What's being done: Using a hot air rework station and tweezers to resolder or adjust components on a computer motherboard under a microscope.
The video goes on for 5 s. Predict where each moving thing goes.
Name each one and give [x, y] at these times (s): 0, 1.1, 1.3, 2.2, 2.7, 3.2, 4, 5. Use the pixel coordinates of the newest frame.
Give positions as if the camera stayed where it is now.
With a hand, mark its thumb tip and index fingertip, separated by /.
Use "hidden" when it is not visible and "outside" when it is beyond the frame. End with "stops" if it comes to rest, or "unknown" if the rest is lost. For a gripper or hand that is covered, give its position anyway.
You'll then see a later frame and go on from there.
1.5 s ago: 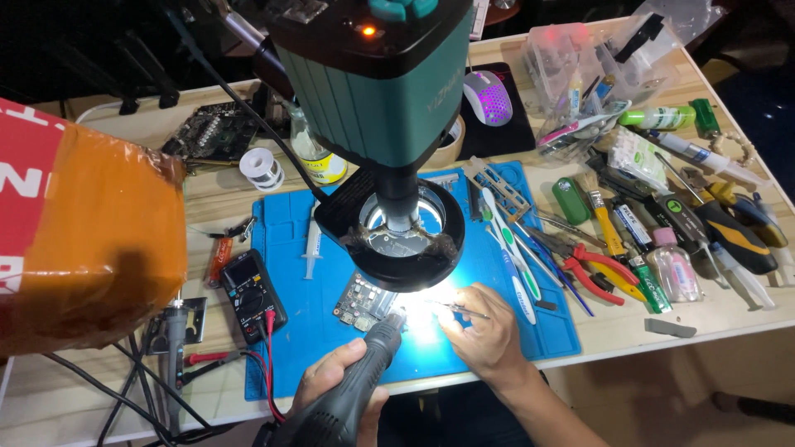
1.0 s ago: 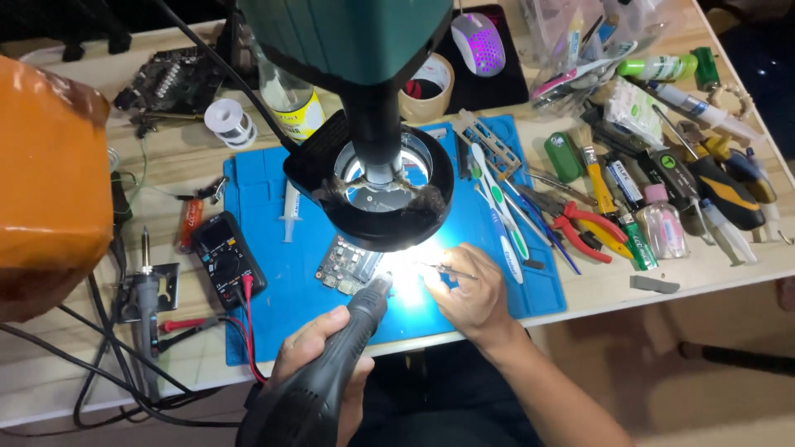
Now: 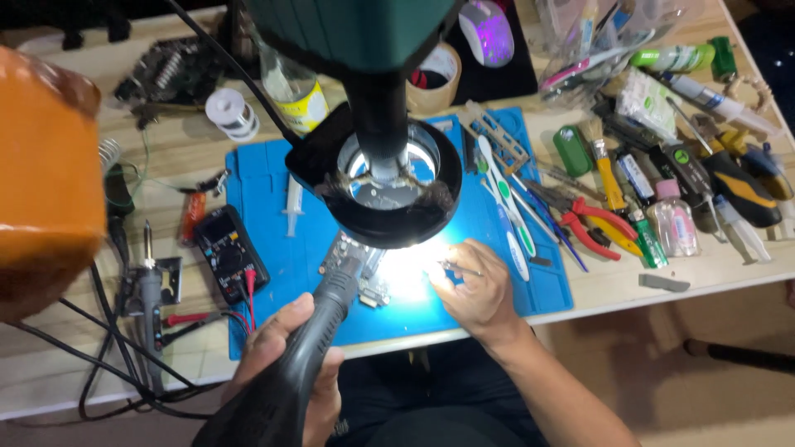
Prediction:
black hot air gun: [291, 370] [307, 358] [310, 358] [323, 359] [341, 359] [346, 361] stops
left hand: [334, 355]/[273, 336] [349, 349]/[302, 323] [356, 352]/[323, 329] [360, 359]/[306, 328] [379, 355]/[335, 324] [387, 354]/[345, 325] stops

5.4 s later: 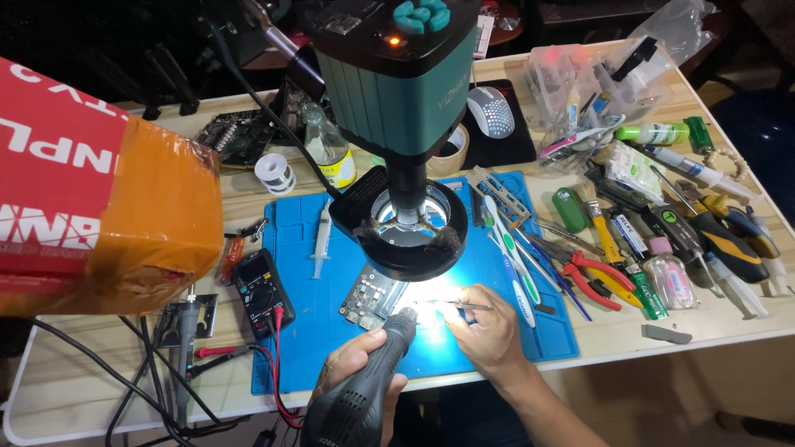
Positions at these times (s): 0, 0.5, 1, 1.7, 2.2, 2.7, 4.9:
black hot air gun: [366, 385] [359, 388] outside outside outside outside outside
metal tweezers: [466, 305] [477, 301] [496, 289] [492, 278] [478, 320] [476, 309] [476, 309]
white flux syringe: [322, 240] [322, 240] [322, 240] [322, 240] [322, 240] [322, 240] [391, 346]
left hand: [402, 377]/[366, 349] [396, 383]/[358, 357] [373, 442]/[320, 419] outside/[334, 433] outside/[303, 414] outside/[270, 432] outside
right hand: [447, 304]/[449, 302] [461, 305]/[462, 295] [472, 291]/[477, 288] [475, 289]/[479, 282] [470, 339]/[476, 314] [519, 304]/[518, 290] [404, 392]/[398, 347]

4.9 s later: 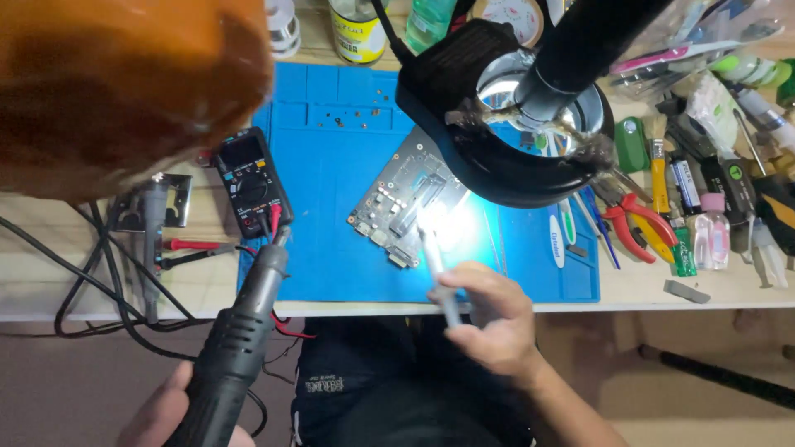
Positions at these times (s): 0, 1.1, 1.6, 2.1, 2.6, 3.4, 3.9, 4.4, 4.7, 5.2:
black hot air gun: [226, 366] [302, 322] [308, 312] [306, 309] [310, 311] [310, 305] [313, 307] [314, 307] [322, 310] [334, 349]
white flux syringe: [440, 276] [476, 270] [474, 274] [475, 276] [476, 275] [479, 279] [479, 279] [478, 278] [493, 277] [587, 152]
left hand: [195, 374]/[236, 394] [283, 368]/[273, 314] [293, 380]/[275, 306] [297, 363]/[272, 298] [281, 353]/[279, 299] [300, 332]/[295, 293] [297, 372]/[284, 301] [297, 376]/[287, 303] [296, 365]/[294, 308] [355, 384]/[300, 349]
right hand: [446, 328]/[438, 275] [498, 310]/[479, 267] [490, 308]/[474, 268] [493, 311]/[475, 270] [493, 309]/[476, 267] [497, 315]/[476, 271] [493, 313]/[475, 271] [494, 312]/[478, 269] [516, 318]/[492, 269] [569, 212]/[581, 183]

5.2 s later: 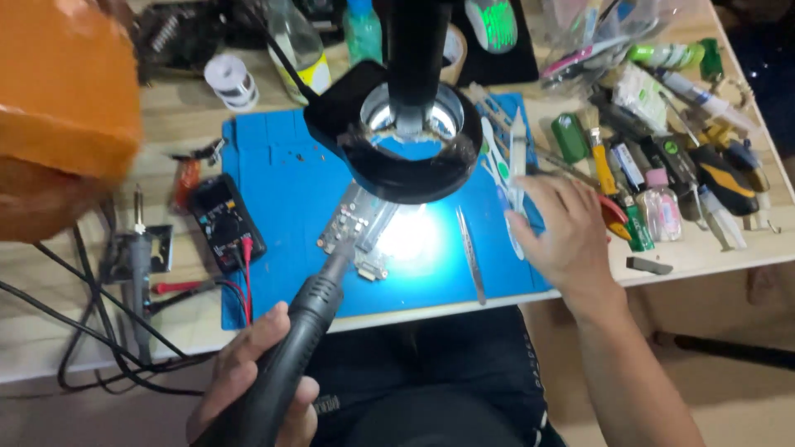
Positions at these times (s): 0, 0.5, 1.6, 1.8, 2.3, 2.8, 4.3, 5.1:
black hot air gun: [284, 360] [321, 358] [331, 313] [333, 311] [331, 311] [345, 307] [346, 286] [346, 283]
metal tweezers: [471, 255] [466, 246] [471, 225] [470, 223] [461, 229] stops
left hand: [310, 391]/[250, 362] [372, 353]/[327, 315] [386, 291]/[351, 251] [388, 290]/[352, 248] [387, 290]/[351, 250] [396, 284]/[363, 248] [392, 276]/[364, 244] [395, 275]/[366, 245]
right hand: [513, 211]/[516, 183] [453, 274]/[470, 252] [459, 237]/[453, 231] [460, 235]/[450, 229] [446, 240]/[447, 231] [439, 240]/[438, 235] [446, 243]/[441, 244] [442, 243]/[465, 265]

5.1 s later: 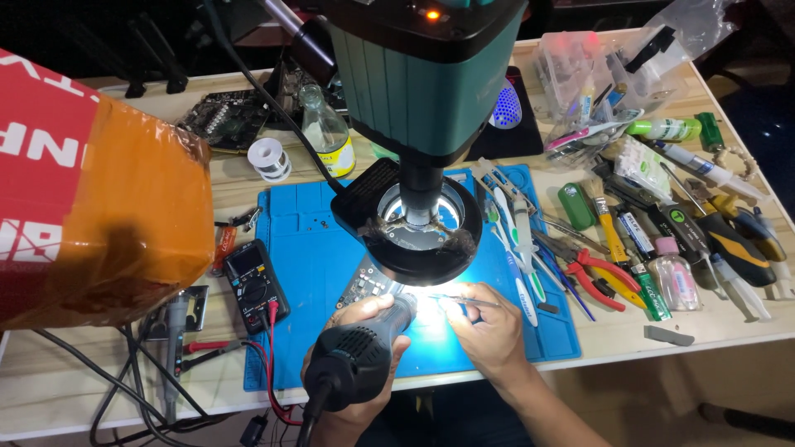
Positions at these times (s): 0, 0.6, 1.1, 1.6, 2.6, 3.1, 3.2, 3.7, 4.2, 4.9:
right hand: [455, 302]/[477, 326] [457, 304]/[480, 326] [454, 300]/[463, 313] [464, 303]/[463, 291] [464, 304]/[457, 301] stops

